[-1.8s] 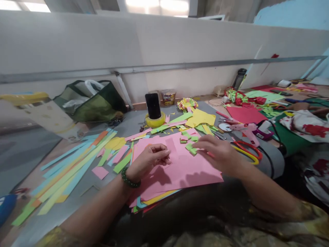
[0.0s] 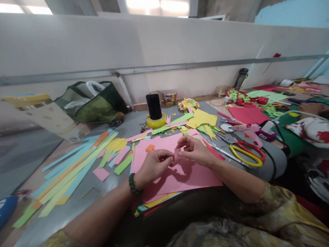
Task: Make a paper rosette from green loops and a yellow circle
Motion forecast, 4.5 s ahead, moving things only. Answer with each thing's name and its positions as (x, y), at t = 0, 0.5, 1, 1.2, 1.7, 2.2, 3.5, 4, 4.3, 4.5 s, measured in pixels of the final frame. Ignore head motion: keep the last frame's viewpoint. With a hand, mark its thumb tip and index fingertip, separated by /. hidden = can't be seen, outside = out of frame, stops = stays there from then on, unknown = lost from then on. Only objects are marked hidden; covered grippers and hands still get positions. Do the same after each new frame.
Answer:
small pink paper strip: (177, 154) (178, 156) (178, 156) (174, 155) (169, 161) (173, 159) (178, 151) stops
left hand: (175, 158)/(176, 163) (176, 160)/(175, 164) (180, 160)/(178, 161) (178, 156)/(173, 159) (156, 146)/(153, 147) (176, 159)/(173, 161) (172, 168)/(174, 173) (172, 170)/(172, 175) stops
right hand: (176, 156)/(179, 146) (176, 154)/(180, 145) (174, 153)/(180, 146) (176, 151)/(182, 147) (186, 182)/(191, 189) (178, 159)/(181, 154) (241, 136)/(253, 140) unknown

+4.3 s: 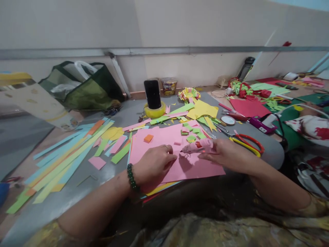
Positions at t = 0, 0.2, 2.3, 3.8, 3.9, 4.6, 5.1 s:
small pink paper strip: (180, 156) (180, 158) (170, 142) (170, 140) (168, 138) (171, 137) (171, 137)
left hand: (173, 160)/(171, 166) (173, 160)/(171, 166) (175, 146)/(165, 152) (173, 140)/(168, 147) (172, 138)/(164, 146) (170, 141)/(168, 147) (169, 142)/(170, 147)

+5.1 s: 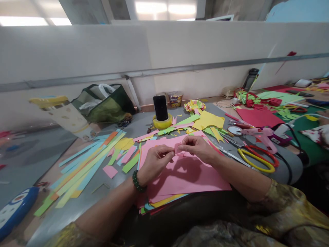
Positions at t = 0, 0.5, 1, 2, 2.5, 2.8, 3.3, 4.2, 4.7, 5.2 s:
small pink paper strip: (178, 148) (179, 150) (179, 150) (180, 152) (185, 146) (187, 147) (189, 144) (189, 144) hidden hidden
small pink paper strip: hidden hidden hidden hidden hidden hidden hidden (184, 127) (174, 140) (174, 145)
left hand: (175, 153)/(176, 158) (175, 155)/(176, 161) (175, 155)/(177, 160) (180, 158)/(178, 162) (175, 152)/(173, 154) (166, 162)/(162, 158) (157, 159)/(160, 163) (156, 157)/(157, 163) (179, 156)/(174, 157) (174, 146)/(169, 146)
right hand: (176, 148)/(183, 149) (175, 148)/(184, 148) (176, 148)/(183, 141) (176, 152)/(180, 142) (186, 141)/(186, 134) (189, 141)/(186, 136) (189, 138)/(189, 140) (193, 138)/(187, 135) (185, 143)/(182, 140) (182, 157)/(177, 156)

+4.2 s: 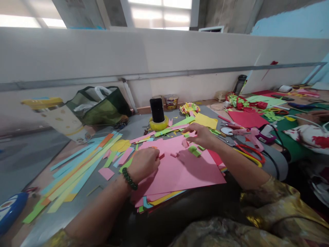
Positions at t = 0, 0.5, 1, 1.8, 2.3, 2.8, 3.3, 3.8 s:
small pink paper strip: (180, 128) (171, 141) (170, 145) (132, 122) (169, 140) (161, 136) (141, 129) (126, 123)
left hand: (153, 158)/(154, 163) (175, 155)/(171, 157) (171, 146)/(166, 147) (134, 126)/(130, 129) (165, 143)/(164, 143) (160, 139)/(158, 139) (139, 132)/(139, 131) (127, 124)/(125, 126)
right hand: (188, 138)/(182, 135) (181, 144)/(178, 140) (178, 157)/(174, 156) (182, 145)/(181, 148) (172, 151)/(160, 133) (165, 149)/(154, 139) (169, 147)/(160, 136) (172, 147)/(166, 143)

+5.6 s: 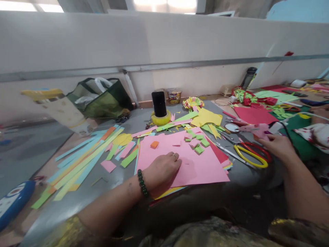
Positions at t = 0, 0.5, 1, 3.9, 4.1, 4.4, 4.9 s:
small pink paper strip: (185, 163) (185, 163) (184, 162) (180, 160) (179, 161) (178, 159) (173, 146)
left hand: (173, 167)/(176, 170) (176, 165)/(176, 168) (175, 164)/(176, 168) (177, 166)/(175, 161) (175, 166)/(174, 163) (176, 164)/(173, 164) (182, 153)/(169, 159)

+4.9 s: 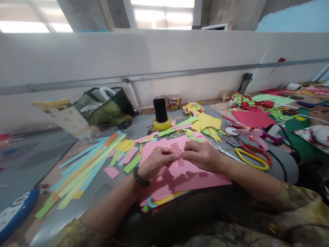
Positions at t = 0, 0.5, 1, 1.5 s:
left hand: (185, 157)/(173, 163) (181, 150)/(177, 158) (177, 153)/(177, 161) (176, 153)/(177, 161)
right hand: (186, 154)/(180, 157) (179, 147)/(184, 151) stops

